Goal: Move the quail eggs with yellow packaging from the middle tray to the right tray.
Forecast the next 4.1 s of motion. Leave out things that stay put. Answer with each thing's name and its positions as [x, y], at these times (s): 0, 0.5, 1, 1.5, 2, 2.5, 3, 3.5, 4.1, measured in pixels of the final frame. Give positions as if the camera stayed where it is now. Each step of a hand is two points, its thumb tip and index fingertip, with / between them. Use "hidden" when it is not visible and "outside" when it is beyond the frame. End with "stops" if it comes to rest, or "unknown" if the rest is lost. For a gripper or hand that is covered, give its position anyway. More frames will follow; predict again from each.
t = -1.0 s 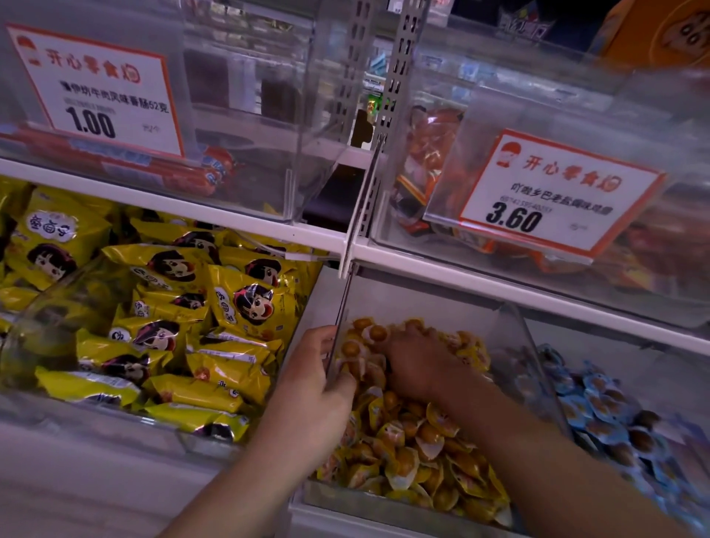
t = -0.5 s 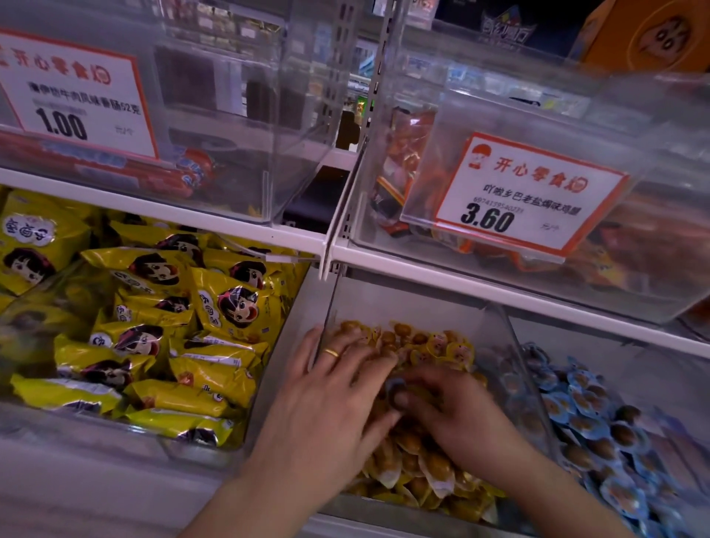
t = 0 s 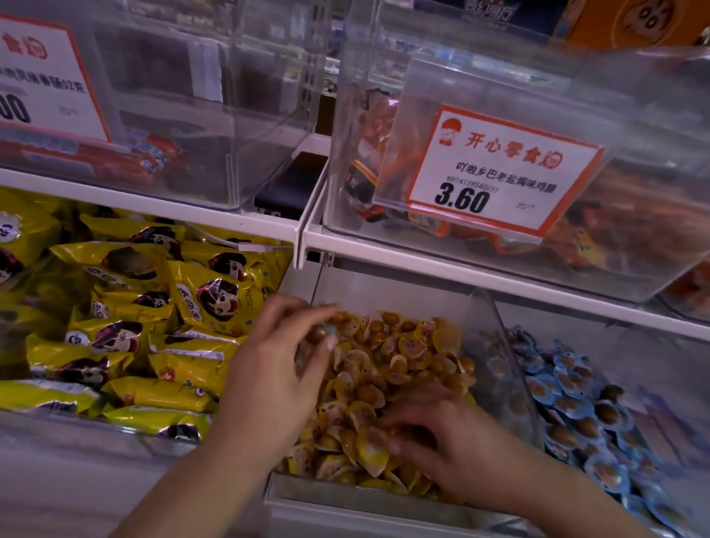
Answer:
blue-wrapped quail egg: [318, 334] [294, 329] [299, 326] [300, 331] [300, 328] [301, 331] [305, 329] [372, 356] hidden
pile of yellow-wrapped quail eggs: [379, 399] [381, 405] [383, 402] [382, 400] [376, 387] [386, 394] [379, 383] [413, 405] [402, 397]
left hand: [333, 338]/[340, 306] [299, 323]/[323, 307] [305, 319]/[327, 307] [306, 323]/[324, 313] [307, 323]/[327, 314] [306, 324]/[326, 314] [310, 322]/[330, 312] [379, 360]/[382, 320] [479, 412]/[471, 359]
right hand: [382, 443]/[372, 420] [337, 425]/[329, 351] [319, 414]/[320, 358] [349, 382]/[338, 319] [412, 480]/[348, 418] [358, 381]/[341, 323] [451, 476]/[358, 417] [408, 350]/[397, 310] [578, 365]/[561, 363]

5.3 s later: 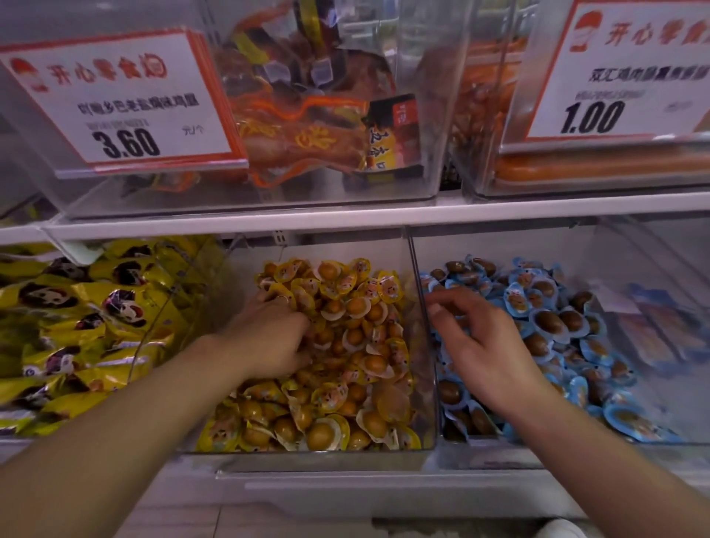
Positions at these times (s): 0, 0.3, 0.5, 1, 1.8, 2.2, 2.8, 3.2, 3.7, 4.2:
left hand: [314, 355]/[302, 345] [316, 362]/[310, 330] [314, 359]/[319, 330] [317, 293]/[315, 295] [355, 370]/[342, 340] [369, 289]/[384, 310] [388, 323]/[387, 296] [344, 385]/[349, 352] [376, 314]/[345, 276] [345, 409]/[344, 336]
right hand: [435, 302]/[420, 300] [433, 306]/[420, 299] [434, 306]/[420, 300] [446, 291]/[430, 282] [408, 312]/[393, 303] [374, 330]/[378, 283] [431, 310]/[424, 294] [432, 319]/[419, 300] [433, 316]/[418, 300] [438, 326]/[425, 307]

